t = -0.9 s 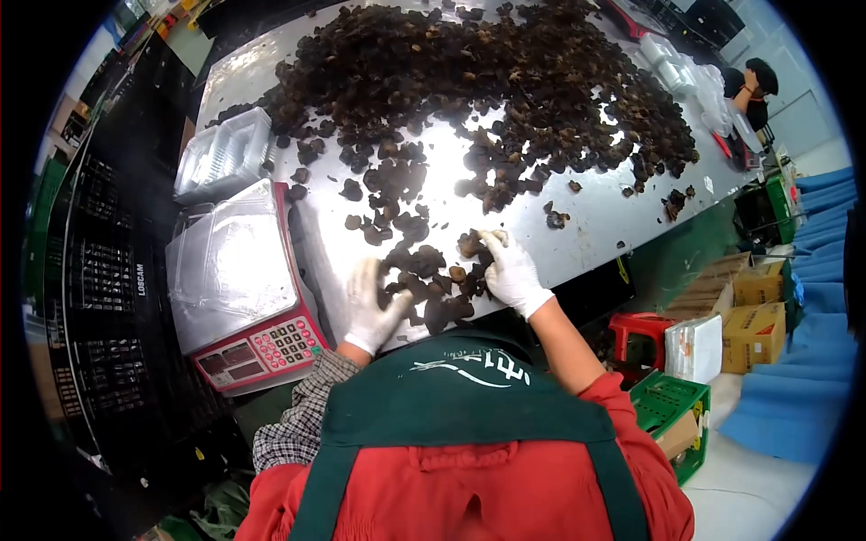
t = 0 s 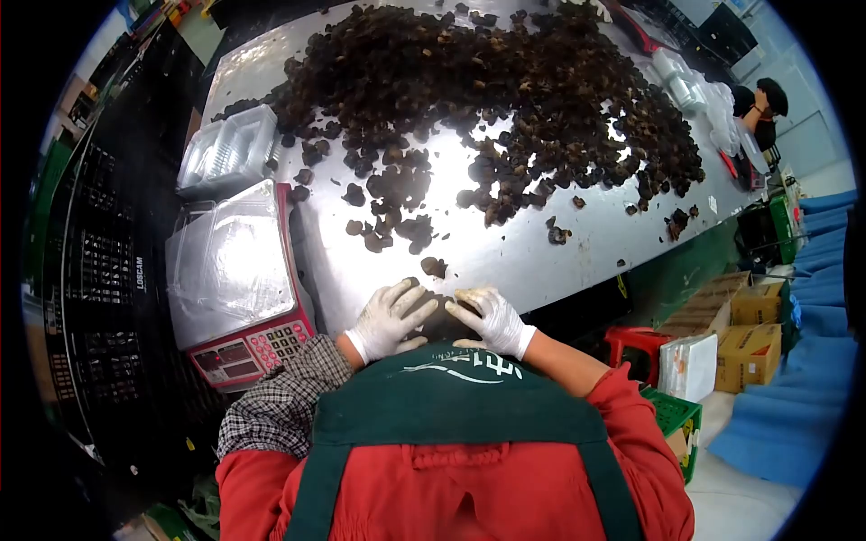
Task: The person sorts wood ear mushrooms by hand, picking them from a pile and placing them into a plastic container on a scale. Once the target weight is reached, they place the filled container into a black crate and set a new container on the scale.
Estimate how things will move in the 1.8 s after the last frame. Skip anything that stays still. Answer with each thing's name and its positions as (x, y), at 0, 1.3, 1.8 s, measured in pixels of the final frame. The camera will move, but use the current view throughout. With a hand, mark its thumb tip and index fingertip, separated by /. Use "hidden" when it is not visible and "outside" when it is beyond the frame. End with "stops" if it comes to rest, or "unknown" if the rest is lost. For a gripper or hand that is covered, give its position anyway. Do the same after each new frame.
handful of dark wood ear mushrooms: (436, 316) (199, 254) (222, 245)
left hand: (421, 341)/(436, 302) (196, 263)/(209, 246) (224, 251)/(199, 225)
right hand: (457, 345)/(449, 304) (192, 244)/(199, 243) (234, 238)/(216, 210)

